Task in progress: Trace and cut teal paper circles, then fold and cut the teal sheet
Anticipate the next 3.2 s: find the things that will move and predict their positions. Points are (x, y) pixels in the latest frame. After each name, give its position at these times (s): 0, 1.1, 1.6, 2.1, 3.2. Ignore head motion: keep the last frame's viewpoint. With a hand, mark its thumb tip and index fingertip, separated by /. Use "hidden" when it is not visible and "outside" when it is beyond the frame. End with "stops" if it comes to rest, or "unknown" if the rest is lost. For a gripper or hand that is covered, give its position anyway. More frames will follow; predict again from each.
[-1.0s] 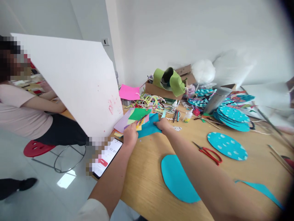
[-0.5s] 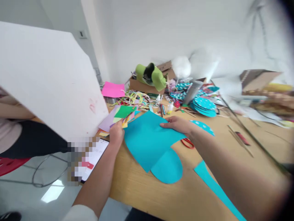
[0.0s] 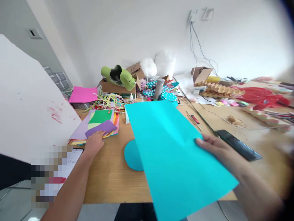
teal paper sheet: (177, 157) (136, 160) (137, 156) (137, 156) (140, 162)
red scissors: (157, 130) (157, 130) (163, 122) hidden (190, 115)
left hand: (100, 139)/(105, 131) (127, 142)/(125, 134) (127, 142)/(126, 138) (126, 141)/(126, 138) (127, 140)/(124, 135)
right hand: (192, 140)/(188, 140) (169, 134)/(166, 133) (169, 124)/(166, 124) unknown

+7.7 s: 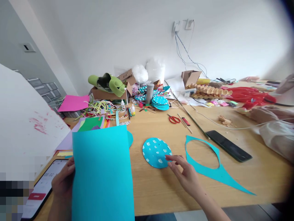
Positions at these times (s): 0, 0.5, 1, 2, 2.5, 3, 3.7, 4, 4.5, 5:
teal paper sheet: (103, 175) (122, 175) (117, 180) (92, 160) hidden hidden (145, 173) stops
teal disc with white spots on one side: (157, 152) (157, 152) (157, 153) (157, 155) (157, 157) (166, 155) (215, 149) (185, 166) (170, 175) (168, 173)
left hand: (79, 166)/(77, 160) (101, 155)/(101, 150) (107, 157)/(109, 153) (78, 145)/(73, 134) unknown
right hand: (168, 162)/(164, 158) (175, 152)/(171, 152) (168, 146)/(167, 145) (166, 147)/(166, 142) (165, 151)/(165, 148) (176, 147)/(171, 142) (234, 161)/(236, 154) (207, 182)/(205, 175) (191, 194)/(181, 188) (189, 194)/(179, 186)

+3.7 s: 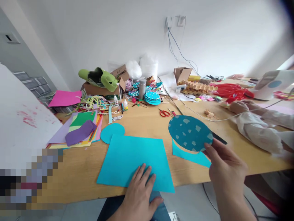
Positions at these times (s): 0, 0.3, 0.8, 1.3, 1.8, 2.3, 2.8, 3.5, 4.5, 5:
teal disc with white spots on one side: (190, 133) (164, 147) (154, 158) (153, 157) (153, 159) (154, 156) (155, 157) (153, 159) (154, 162) (154, 164)
left hand: (159, 196)/(157, 175) (133, 155)/(139, 152) (138, 158)/(138, 150) (136, 160)/(137, 153) (136, 161)/(138, 154) (138, 162)/(139, 154) (139, 165)/(140, 157) (136, 170)/(138, 162) (135, 173)/(140, 165) (136, 175)/(141, 168)
right hand: (205, 143)/(209, 138) (183, 160)/(179, 154) (172, 173)/(162, 168) (171, 173)/(162, 167) (171, 172)/(163, 167) (172, 171)/(163, 165) (171, 172)/(166, 164) (170, 167)/(167, 161) (170, 169)/(167, 164) (171, 170)/(168, 164)

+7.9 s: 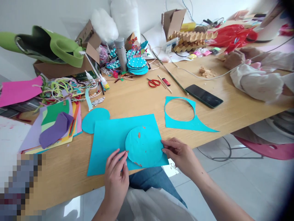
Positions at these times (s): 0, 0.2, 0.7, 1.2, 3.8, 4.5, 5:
teal paper sheet: (127, 142) (127, 142) (127, 142) (127, 142) (127, 142) (127, 142) (120, 114)
left hand: (125, 161)/(130, 154) (125, 161)/(130, 154) (125, 162)/(131, 153) (127, 161)/(130, 154) (155, 156)/(150, 132) (150, 165)/(149, 148) (51, 142)/(70, 148)
right hand: (164, 148)/(159, 143) (164, 148)/(159, 143) (164, 148)/(159, 144) (165, 148)/(159, 143) (129, 140)/(125, 124) (187, 129)/(178, 126) (167, 133)/(159, 114)

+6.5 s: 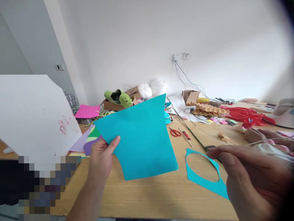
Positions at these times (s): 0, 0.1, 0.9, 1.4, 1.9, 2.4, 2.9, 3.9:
teal paper sheet: (142, 140) (145, 139) (178, 160) (150, 160) (159, 190) (163, 183) (158, 183) hidden
teal disc with white spots on one side: hidden hidden (172, 159) (162, 172) (153, 209) (156, 206) (151, 214) hidden
left hand: (121, 138)/(120, 138) (129, 143)/(131, 136) outside/(191, 214) (144, 164)/(146, 153) (141, 183)/(145, 172) (142, 193)/(147, 171) (134, 191)/(140, 172) unknown
right hand: (215, 155)/(209, 148) (202, 167)/(183, 149) (194, 161)/(187, 145) (177, 180)/(172, 171) (199, 161)/(178, 170) (177, 164)/(172, 160) (172, 164)/(166, 152) unknown

